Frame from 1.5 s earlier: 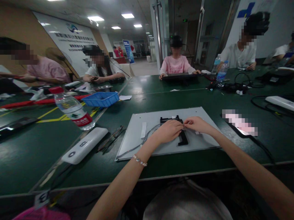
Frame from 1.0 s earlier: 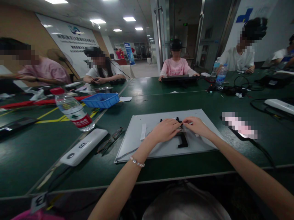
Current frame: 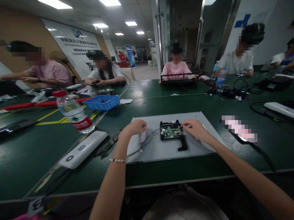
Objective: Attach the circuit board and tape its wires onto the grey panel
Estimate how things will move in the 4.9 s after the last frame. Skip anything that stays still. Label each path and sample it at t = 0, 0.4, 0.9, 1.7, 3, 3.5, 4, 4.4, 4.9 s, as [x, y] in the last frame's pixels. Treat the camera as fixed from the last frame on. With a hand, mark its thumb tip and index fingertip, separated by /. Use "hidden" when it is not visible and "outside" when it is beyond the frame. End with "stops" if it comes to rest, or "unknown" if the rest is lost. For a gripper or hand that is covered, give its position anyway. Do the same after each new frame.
long white tape strip: [143, 136] [151, 127] [150, 135] [151, 139] stops
short white tape piece: [183, 130] [184, 128] [183, 129] [183, 132] [182, 132] [181, 133] [183, 133] [183, 134] [191, 128]
left hand: [145, 129]/[145, 130] [150, 121]/[149, 124] [150, 125]/[149, 124] [152, 140]/[151, 135] [152, 139]/[151, 133] stops
right hand: [185, 127]/[182, 128] [185, 126]/[181, 126] [185, 127]/[181, 127] [184, 128]/[181, 130] [183, 128]/[180, 129] [183, 129]/[179, 130] [185, 135]/[181, 131] [186, 133]/[184, 133] [193, 126]/[192, 126]

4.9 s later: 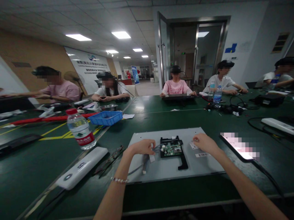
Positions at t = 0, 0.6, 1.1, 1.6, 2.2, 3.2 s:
long white tape strip: [152, 155] hidden hidden [144, 143] stops
left hand: [154, 155]/[154, 150] [149, 143]/[144, 145] [156, 140]/[155, 136] [173, 147]/[172, 141] [172, 147]/[172, 141] [172, 149]/[169, 134]
right hand: [195, 142]/[194, 142] [193, 142]/[193, 142] [194, 142]/[193, 141] [186, 140]/[183, 136] [178, 134]/[177, 135] [183, 136]/[184, 137]

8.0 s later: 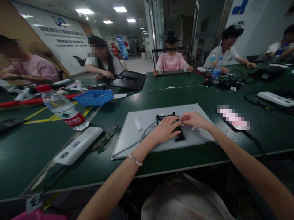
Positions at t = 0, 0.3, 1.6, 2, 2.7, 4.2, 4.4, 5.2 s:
long white tape strip: [137, 123] [137, 123] [137, 123] [137, 123] [137, 123] [140, 124] [141, 123] [146, 130]
left hand: [180, 132]/[183, 124] [179, 130]/[182, 121] [178, 130]/[182, 120] [178, 130]/[182, 126] [178, 130]/[181, 126] [138, 120]/[138, 120] [137, 117]/[138, 117] [143, 122]/[142, 122]
right hand: [183, 123]/[181, 122] [183, 122]/[181, 121] [184, 122]/[182, 122] [182, 124]/[181, 124] [182, 125]/[180, 124] [181, 122]/[178, 123] [180, 123]/[177, 124] [176, 125]/[171, 123]

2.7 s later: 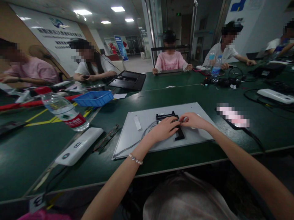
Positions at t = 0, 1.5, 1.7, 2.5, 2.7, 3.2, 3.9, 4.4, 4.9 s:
long white tape strip: [137, 123] [140, 124] [140, 123] [146, 129] [146, 129] [145, 129] [148, 132] stops
left hand: [178, 129]/[181, 125] [138, 120]/[138, 120] [137, 116]/[137, 117] [143, 122]/[142, 121] [141, 121]/[141, 119] [144, 126]/[146, 126] [150, 132]/[148, 129] [148, 129]/[147, 128] [147, 129]/[145, 128]
right hand: [182, 124]/[180, 123] [180, 121]/[178, 122] [179, 122]/[177, 123] [175, 124]/[170, 122] [167, 131]/[159, 127] [151, 135]/[151, 136] [150, 164]/[149, 143] [152, 164]/[152, 145] [153, 159]/[152, 145]

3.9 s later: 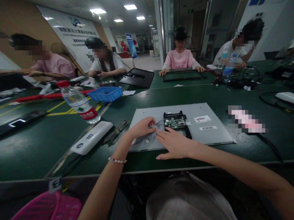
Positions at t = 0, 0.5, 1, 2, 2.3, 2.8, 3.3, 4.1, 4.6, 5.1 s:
long white tape strip: [156, 128] [157, 129] [157, 130] [154, 125] [147, 124] [149, 120] hidden hidden [147, 122] [147, 122]
short white tape piece: hidden hidden hidden [188, 122] [195, 118] hidden hidden hidden hidden hidden
left hand: [157, 129]/[155, 125] [155, 126]/[154, 125] [155, 126]/[152, 124] [150, 119]/[152, 119] [146, 117]/[150, 117] [150, 119]/[153, 114] [153, 120]/[154, 116] [169, 125]/[166, 106] [166, 128]/[166, 106] [169, 133]/[167, 110]
right hand: [156, 160]/[156, 139] [158, 160]/[159, 142] [160, 155]/[159, 142] [189, 123]/[188, 123] [196, 117]/[194, 117] [179, 114]/[177, 109] [170, 112]/[169, 113] [182, 113]/[180, 104] [182, 124]/[177, 108] [181, 126]/[176, 111]

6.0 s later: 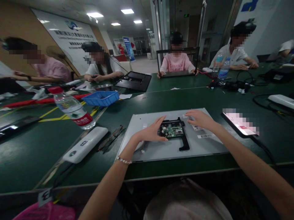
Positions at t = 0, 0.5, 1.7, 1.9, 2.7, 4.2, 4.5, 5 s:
short white tape piece: [190, 123] [190, 123] hidden hidden [194, 126] [185, 130] stops
small white tape piece: [186, 117] hidden hidden hidden [166, 119] stops

